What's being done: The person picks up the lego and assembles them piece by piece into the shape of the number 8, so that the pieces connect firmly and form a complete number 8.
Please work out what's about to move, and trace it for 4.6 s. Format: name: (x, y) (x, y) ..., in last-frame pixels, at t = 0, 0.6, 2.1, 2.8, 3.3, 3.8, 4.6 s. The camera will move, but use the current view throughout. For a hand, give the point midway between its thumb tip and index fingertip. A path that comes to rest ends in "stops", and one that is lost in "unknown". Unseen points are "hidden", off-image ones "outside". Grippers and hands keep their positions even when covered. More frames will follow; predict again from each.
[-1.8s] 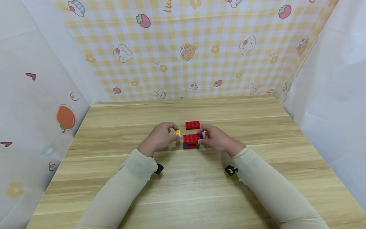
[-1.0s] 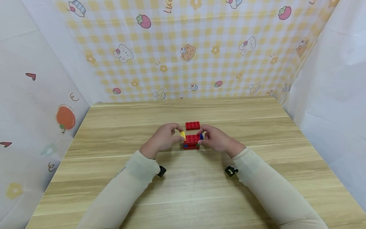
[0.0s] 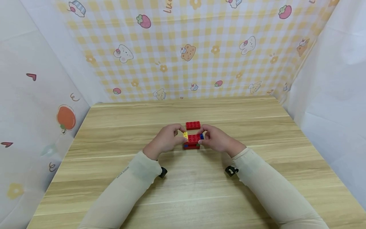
right hand: (196, 139) (196, 139) (202, 133) (200, 136) (200, 136) (200, 137) (203, 136)

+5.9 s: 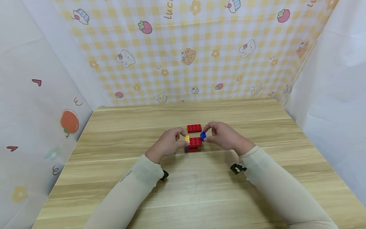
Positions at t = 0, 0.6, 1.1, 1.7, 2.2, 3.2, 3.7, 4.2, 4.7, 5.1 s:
right hand: (202, 137) (199, 139) (197, 139) (197, 139) (198, 140) (198, 140) (198, 140) (197, 139) (199, 126) (199, 123)

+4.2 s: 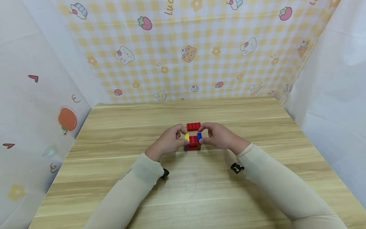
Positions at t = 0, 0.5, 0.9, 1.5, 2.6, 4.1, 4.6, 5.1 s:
long red lego brick: (194, 127) (194, 127) (194, 127) (194, 127) (194, 126) (200, 122) (198, 127) (195, 131)
right hand: (197, 137) (199, 124) (199, 121) (197, 124) (197, 127) (204, 123) (201, 127) (198, 132)

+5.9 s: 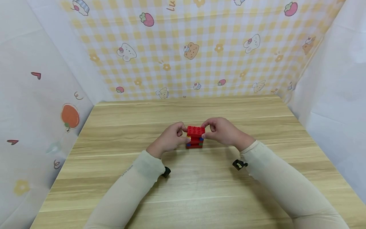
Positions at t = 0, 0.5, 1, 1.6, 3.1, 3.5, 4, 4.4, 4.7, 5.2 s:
small yellow lego brick: hidden hidden (188, 140) (188, 140) (188, 140) (188, 140) (188, 138) (188, 135) (188, 133) (188, 132)
small blue lego brick: (201, 139) (201, 139) (201, 139) (201, 139) (201, 139) (201, 139) (201, 138) (201, 134) (201, 133) (200, 131)
long red lego brick: (196, 131) (195, 132) (195, 132) (195, 133) (195, 133) (195, 133) (195, 131) (194, 128) (194, 126) (194, 124)
left hand: (187, 137) (187, 136) (187, 132) (187, 133) (186, 134) (186, 134) (186, 133) (186, 128) (187, 130) (187, 132)
right hand: (199, 133) (199, 134) (199, 134) (198, 133) (199, 134) (199, 134) (198, 132) (198, 128) (197, 126) (197, 124)

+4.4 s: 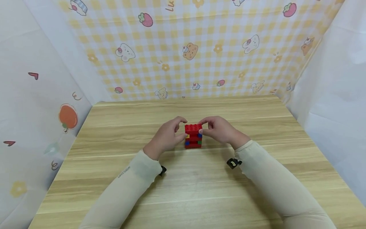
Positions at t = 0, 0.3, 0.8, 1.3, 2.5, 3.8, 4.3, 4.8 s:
left hand: (185, 129) (186, 130) (186, 132) (185, 131) (184, 132) (185, 138) stops
right hand: (197, 129) (196, 127) (196, 124) (195, 125) (195, 134) stops

